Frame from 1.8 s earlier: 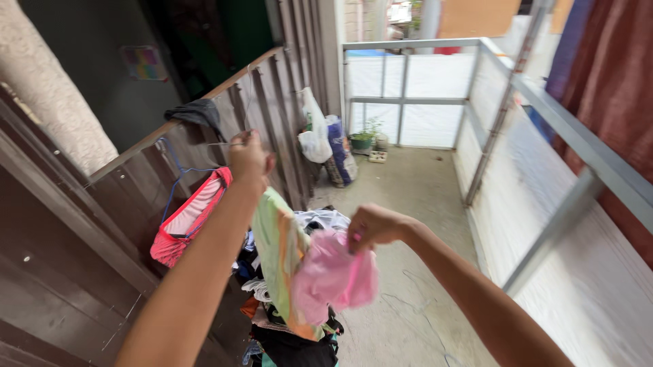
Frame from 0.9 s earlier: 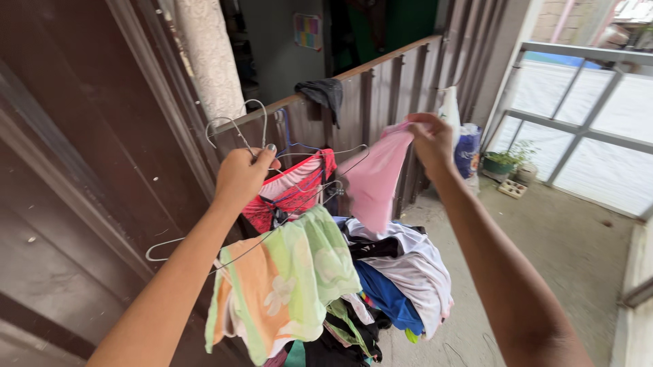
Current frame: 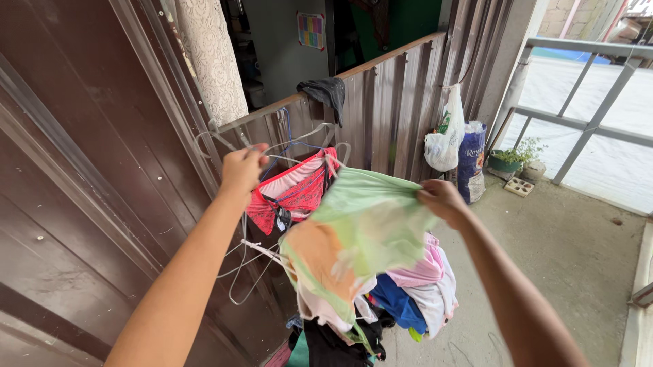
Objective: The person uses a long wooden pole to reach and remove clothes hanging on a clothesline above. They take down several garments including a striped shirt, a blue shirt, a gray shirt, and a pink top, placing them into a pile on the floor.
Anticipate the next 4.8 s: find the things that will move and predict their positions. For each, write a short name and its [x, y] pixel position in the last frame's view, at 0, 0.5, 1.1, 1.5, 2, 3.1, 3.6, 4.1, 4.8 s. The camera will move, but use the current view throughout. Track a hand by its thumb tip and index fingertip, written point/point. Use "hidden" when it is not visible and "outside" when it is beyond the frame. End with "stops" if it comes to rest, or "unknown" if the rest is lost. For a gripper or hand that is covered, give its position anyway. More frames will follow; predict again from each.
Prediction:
green and orange floral cloth: [352, 234] [406, 243] [431, 203] [377, 251] [363, 262] stops
pale pink strappy top: [321, 306] [293, 267] [290, 301] [327, 309] [308, 271] [356, 305] [388, 223] [368, 198] [389, 260]
pair of thin wire hangers: [267, 194] [224, 196] [259, 198] [277, 198] [294, 193] [330, 115] [282, 143] [283, 171] [415, 197]
left hand: [258, 151]/[267, 148] [206, 149]/[218, 148] [269, 148]/[276, 154] [281, 153]/[286, 167] [309, 151]/[313, 168] [308, 93]/[327, 87] [268, 119]/[281, 118] [284, 145]/[290, 148] [419, 138]/[428, 151]
right hand: [417, 194]/[416, 191] [507, 231]/[518, 235] [420, 141]/[420, 137] [360, 208]/[360, 211] [370, 186]/[374, 181] [366, 234]/[367, 237] [402, 96]/[399, 92] [391, 207]/[384, 202] [443, 173]/[429, 160]

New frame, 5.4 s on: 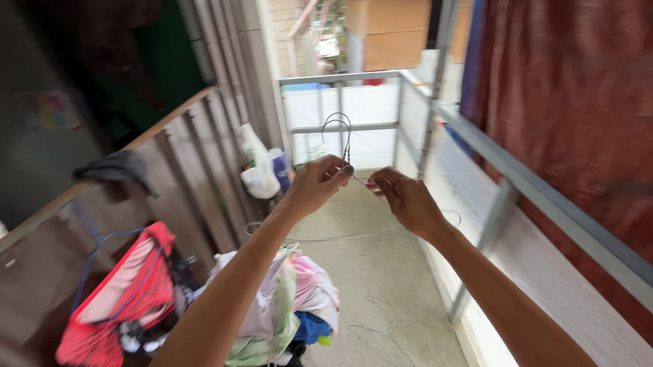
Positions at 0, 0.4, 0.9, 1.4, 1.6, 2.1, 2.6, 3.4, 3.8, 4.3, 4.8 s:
pair of thin wire hangers: [349, 204] [453, 181] outside outside outside outside outside outside outside outside outside
left hand: [352, 171]/[349, 174] [467, 143]/[459, 142] [651, 20]/[634, 4] outside outside outside outside outside outside outside outside
right hand: [379, 184]/[372, 182] [473, 163]/[464, 155] outside outside outside outside outside outside outside outside outside

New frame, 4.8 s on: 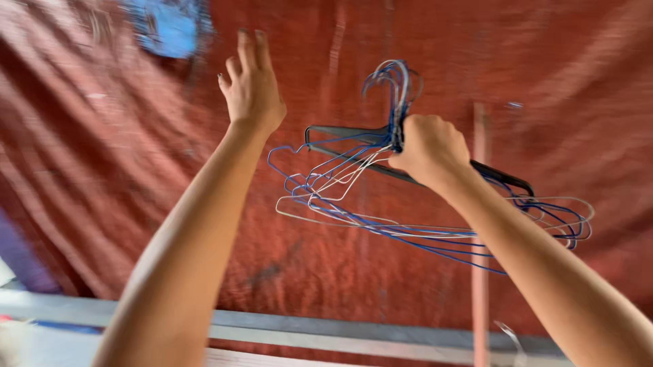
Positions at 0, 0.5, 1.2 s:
pair of thin wire hangers: [393, 194] [607, 327] outside
bunch of blue, white and black hangers: [408, 183] [607, 307] outside
left hand: [269, 94]/[256, 31] [635, 238]/[616, 209] unknown
right hand: [397, 161]/[411, 149] [601, 273]/[639, 268] unknown

